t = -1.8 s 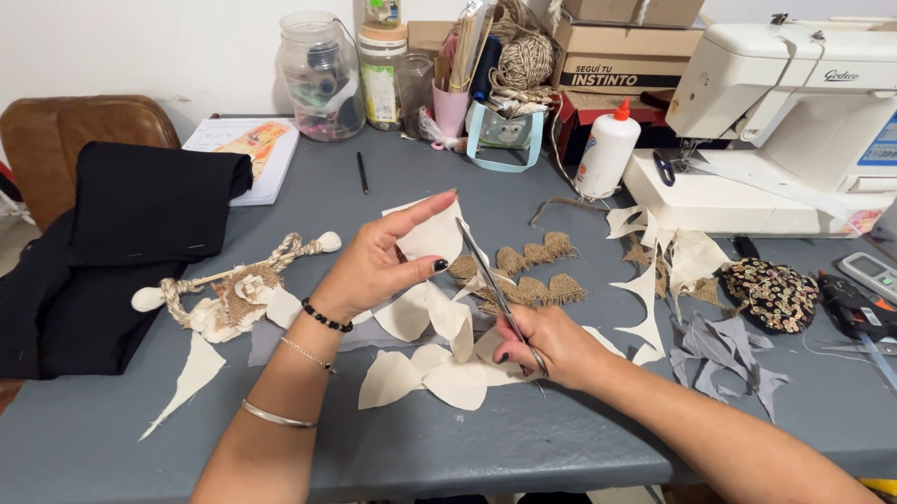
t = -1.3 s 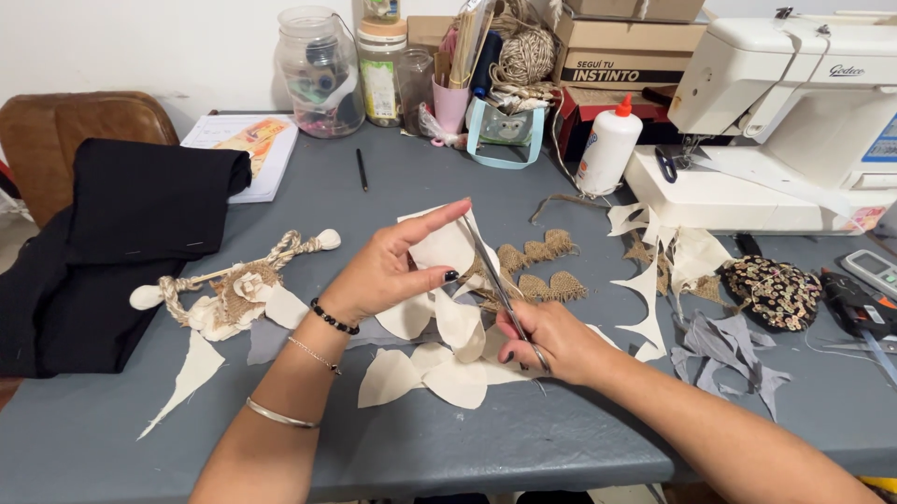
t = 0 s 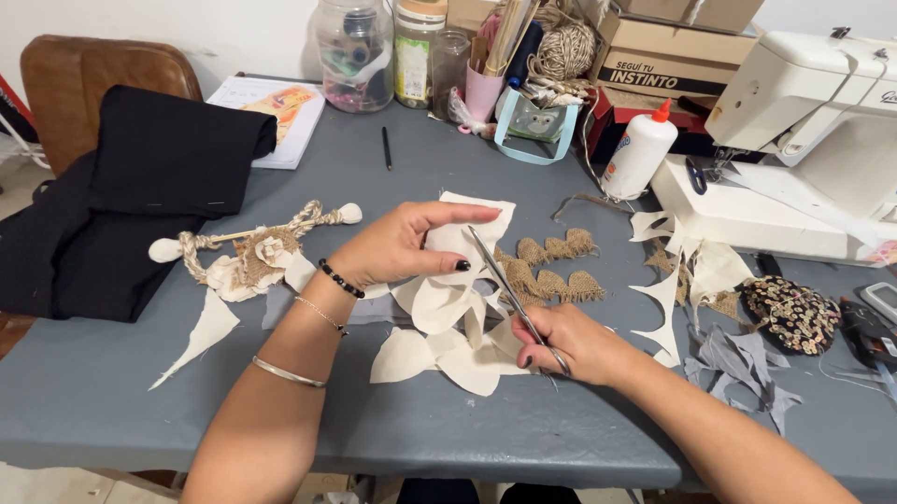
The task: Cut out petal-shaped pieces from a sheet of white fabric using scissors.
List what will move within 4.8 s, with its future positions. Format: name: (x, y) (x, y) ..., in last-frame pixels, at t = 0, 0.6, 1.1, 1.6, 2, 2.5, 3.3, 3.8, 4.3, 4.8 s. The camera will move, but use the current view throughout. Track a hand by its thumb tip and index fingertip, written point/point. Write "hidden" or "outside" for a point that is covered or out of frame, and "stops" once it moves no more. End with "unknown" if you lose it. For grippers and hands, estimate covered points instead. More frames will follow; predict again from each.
metal scissors: (513, 300) (510, 307) (508, 306) (508, 311) (505, 313) (503, 313) (503, 314) (515, 300) (530, 280) (539, 274)
white fabric strip cut into petals: (455, 263) (452, 263) (456, 267) (458, 262) (464, 265) (467, 270) (467, 272) (472, 244) (484, 242) (502, 244)
left hand: (468, 260)/(491, 206) (449, 266)/(479, 204) (459, 280)/(494, 216) (453, 257)/(482, 208) (458, 269)/(490, 217) (463, 279)/(499, 226) (463, 283)/(501, 225) (467, 231)/(489, 199) (460, 218)/(469, 192) (477, 231)/(479, 202)
right hand: (513, 362)/(533, 345) (514, 363)/(533, 348) (513, 368)/(530, 349) (512, 370)/(534, 352) (513, 377)/(534, 355) (512, 377)/(535, 355) (511, 373)/(535, 355) (515, 353)/(532, 342) (522, 329)/(534, 332) (527, 315)/(535, 320)

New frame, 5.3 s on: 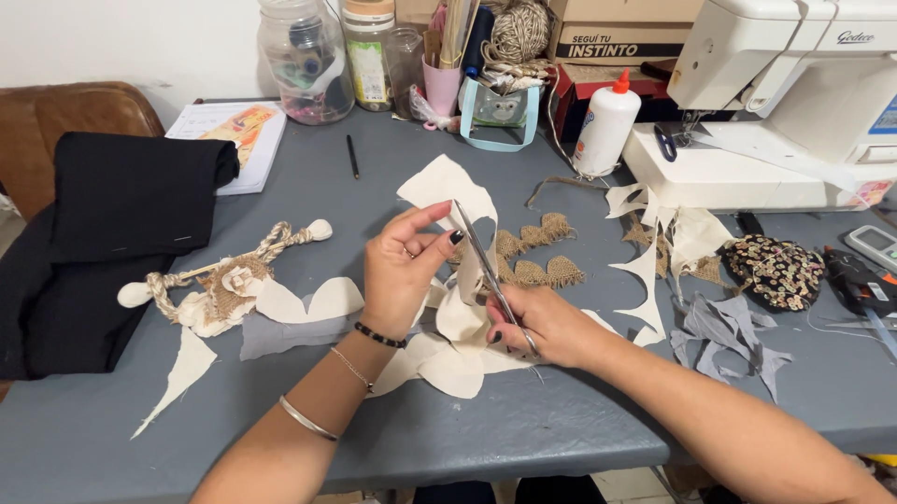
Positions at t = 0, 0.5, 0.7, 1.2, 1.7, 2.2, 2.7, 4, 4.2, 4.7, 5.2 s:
white fabric strip cut into petals: (468, 245) (468, 249) (470, 252) (474, 234) (463, 251) (463, 254) (462, 255) (466, 256) (462, 257) (453, 256) (453, 257)
left hand: (453, 239)/(441, 208) (457, 240)/(441, 208) (459, 242)/(442, 210) (469, 249)/(450, 205) (455, 238)/(420, 183) (455, 240)/(412, 188) (451, 245)/(410, 199) (462, 242)/(433, 196) (458, 239)/(429, 189) (445, 234)/(422, 177) (459, 251)/(454, 181)
right hand: (483, 333)/(498, 324) (472, 328)/(490, 326) (471, 326)/(489, 331) (483, 307)/(488, 328) (479, 332)/(497, 336) (475, 334)/(493, 337) (478, 324)/(492, 337) (479, 332)/(500, 336) stops

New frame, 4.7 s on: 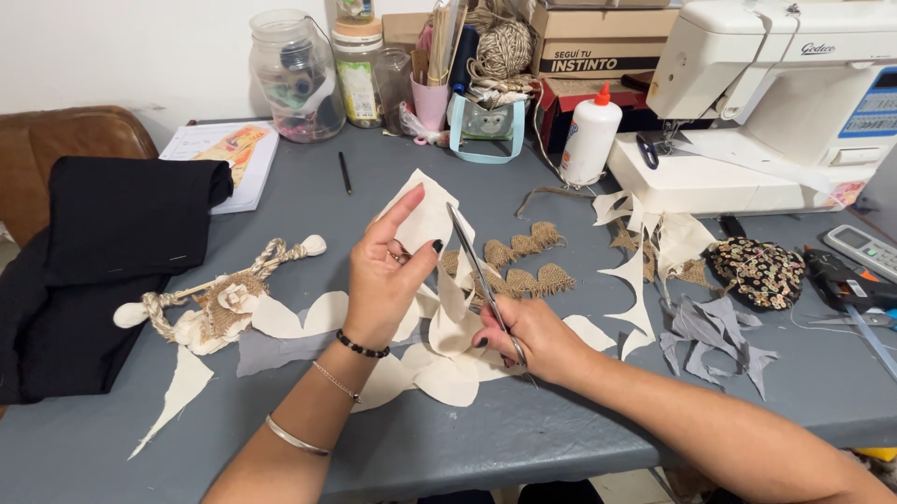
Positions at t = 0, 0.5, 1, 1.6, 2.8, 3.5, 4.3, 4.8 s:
white fabric strip cut into petals: (443, 266) (443, 267) (438, 261) (424, 267) (421, 274) (433, 283) (420, 273) (428, 282)
left hand: (435, 245)/(410, 190) (449, 261)/(442, 194) (440, 258)/(437, 189) (428, 235)/(407, 183) (421, 241)/(402, 189) (436, 256)/(422, 206) (430, 238)/(433, 234) (439, 253)/(440, 253)
right hand: (471, 334)/(493, 337) (475, 338)/(494, 335) (476, 330)/(494, 332) (472, 347)/(493, 342) (481, 352)/(503, 344) stops

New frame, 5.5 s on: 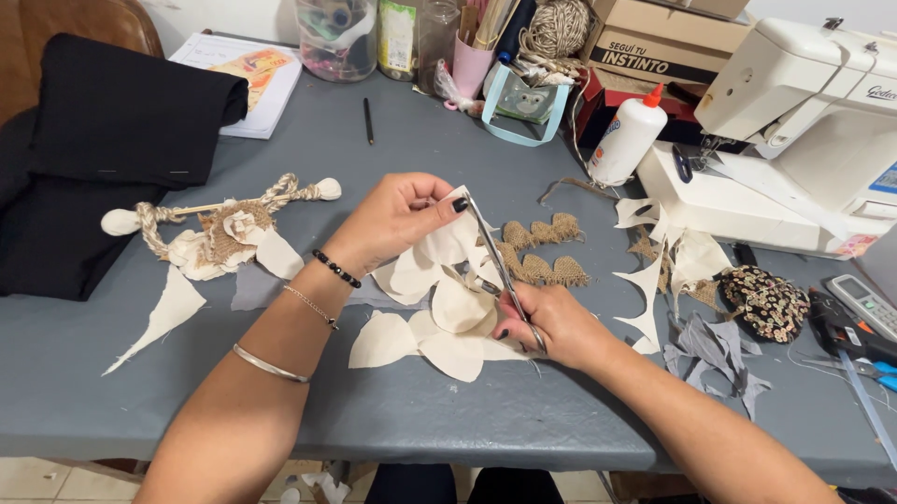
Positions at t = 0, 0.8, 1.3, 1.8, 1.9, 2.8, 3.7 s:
metal scissors: (502, 270) (506, 271) (508, 270) (510, 271) (509, 272) (505, 273) (556, 222)
white fabric strip cut into petals: (448, 245) (458, 258) stops
left hand: (463, 203)/(462, 208) (474, 218)/(473, 225) (477, 223)/(476, 228) (471, 212)/(472, 221) (469, 213)/(472, 221) (472, 229)/(472, 237) (465, 229)/(468, 233)
right hand: (493, 330)/(515, 321) (497, 329)/(515, 316) (499, 325)/(515, 314) (499, 332)/(514, 325) (497, 332)/(515, 326) (495, 336)/(511, 321) (533, 278)/(555, 260)

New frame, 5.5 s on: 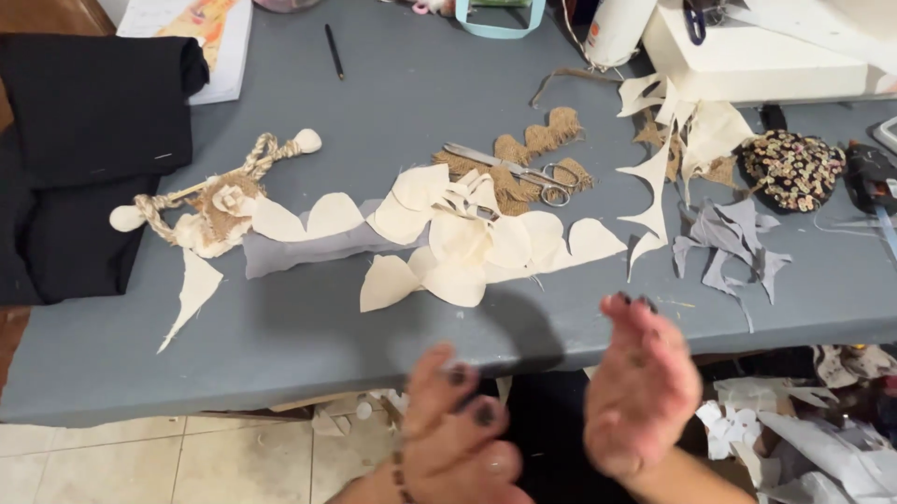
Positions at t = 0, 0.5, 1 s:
left hand: outside/(525, 444) (206, 410)/(206, 331) outside
right hand: (637, 451)/(633, 345) (821, 337)/(753, 247) (749, 485)/(704, 484)

